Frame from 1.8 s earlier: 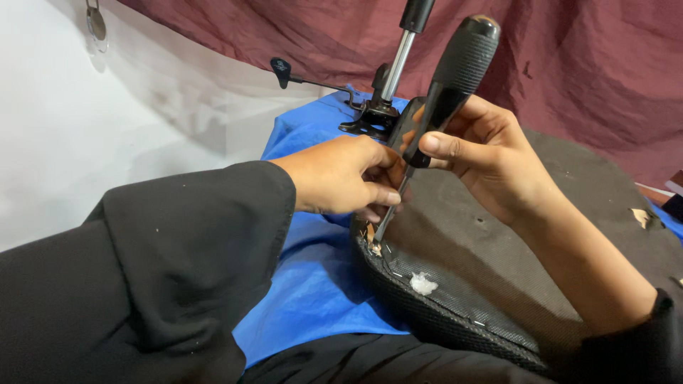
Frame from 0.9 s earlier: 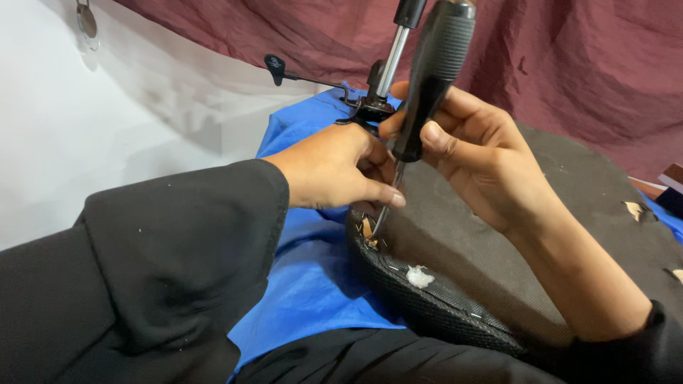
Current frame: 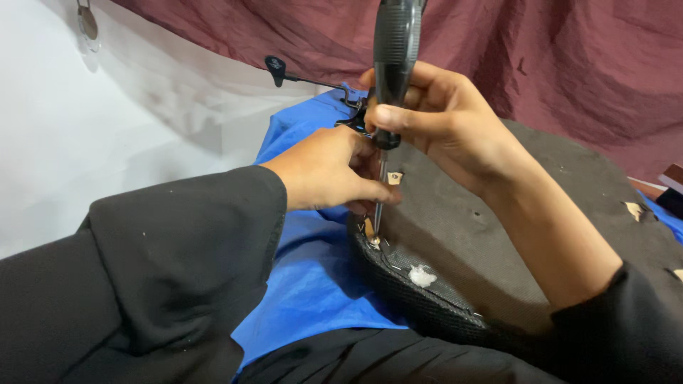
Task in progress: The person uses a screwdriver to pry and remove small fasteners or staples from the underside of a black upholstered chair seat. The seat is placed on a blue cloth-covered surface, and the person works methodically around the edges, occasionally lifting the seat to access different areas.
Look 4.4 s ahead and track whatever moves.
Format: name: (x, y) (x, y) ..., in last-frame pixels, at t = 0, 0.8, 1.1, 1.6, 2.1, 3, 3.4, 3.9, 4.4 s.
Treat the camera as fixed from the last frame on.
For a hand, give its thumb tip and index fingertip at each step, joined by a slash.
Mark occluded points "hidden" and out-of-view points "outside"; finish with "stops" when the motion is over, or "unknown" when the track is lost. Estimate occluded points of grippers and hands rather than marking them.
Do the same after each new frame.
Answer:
black-handled screwdriver: (390, 109) (392, 109) (401, 117) (419, 110) (417, 110) (424, 114) (414, 113) (431, 115) (411, 110)
small metal screw: (376, 241) (363, 242) (364, 242) (365, 236) stops
left hand: (391, 197)/(372, 194) (385, 193)/(391, 188) (387, 197)/(388, 185) (386, 191)/(378, 184) (393, 198)/(382, 193) (397, 181)/(392, 174) (398, 176)/(399, 178) (378, 189)/(382, 176) (386, 193)/(376, 179)
right hand: (383, 114)/(366, 84) (405, 113)/(368, 99) (408, 116)/(381, 103) (416, 106)/(391, 95) (412, 107)/(387, 85) (409, 114)/(392, 87) (416, 117)/(399, 86) (424, 110)/(400, 90) (412, 114)/(391, 87)

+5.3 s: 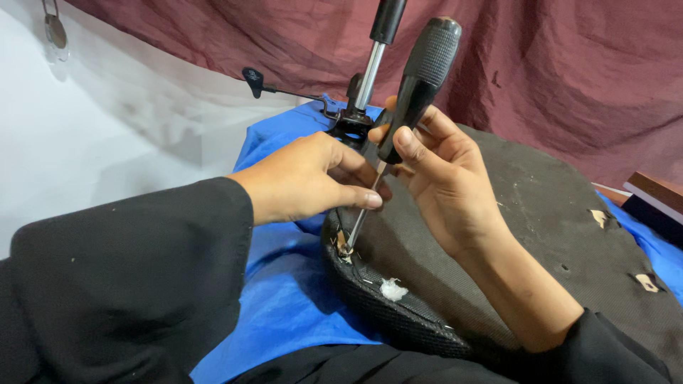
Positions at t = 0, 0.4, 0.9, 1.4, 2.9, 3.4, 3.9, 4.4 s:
left hand: (381, 206)/(387, 197) (378, 203)/(387, 194) (367, 211)/(371, 202) (370, 210)/(372, 201) (349, 246)/(363, 222) (344, 254)/(357, 241) (354, 256)/(364, 232) (346, 262)/(362, 239)
right hand: (405, 132)/(391, 106) (402, 127)/(383, 107) (402, 136)/(388, 100) (406, 138)/(390, 99) (407, 139)/(400, 87) (411, 133)/(394, 97) (413, 114)/(395, 85) (405, 112)/(386, 92)

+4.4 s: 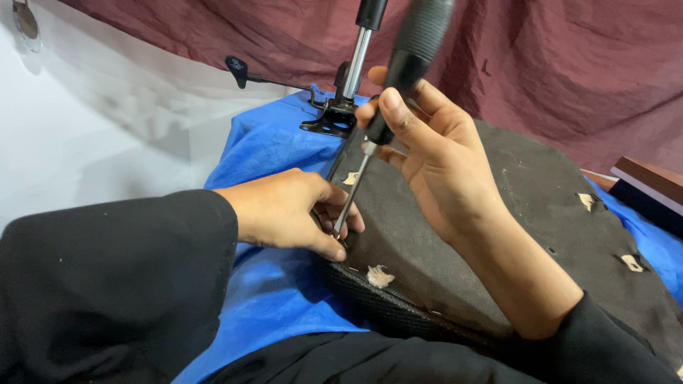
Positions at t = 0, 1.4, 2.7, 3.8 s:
black-handled screwdriver: (388, 110) (375, 113) (515, 102) (566, 190)
small metal screw: (336, 236) (336, 234) hidden (514, 203)
left hand: (339, 258)/(356, 234) (338, 247)/(354, 229) (389, 175)/(406, 161) (519, 192)/(512, 172)
right hand: (396, 98)/(375, 78) (387, 94)/(368, 73) (535, 69)/(521, 68) (533, 194)/(520, 190)

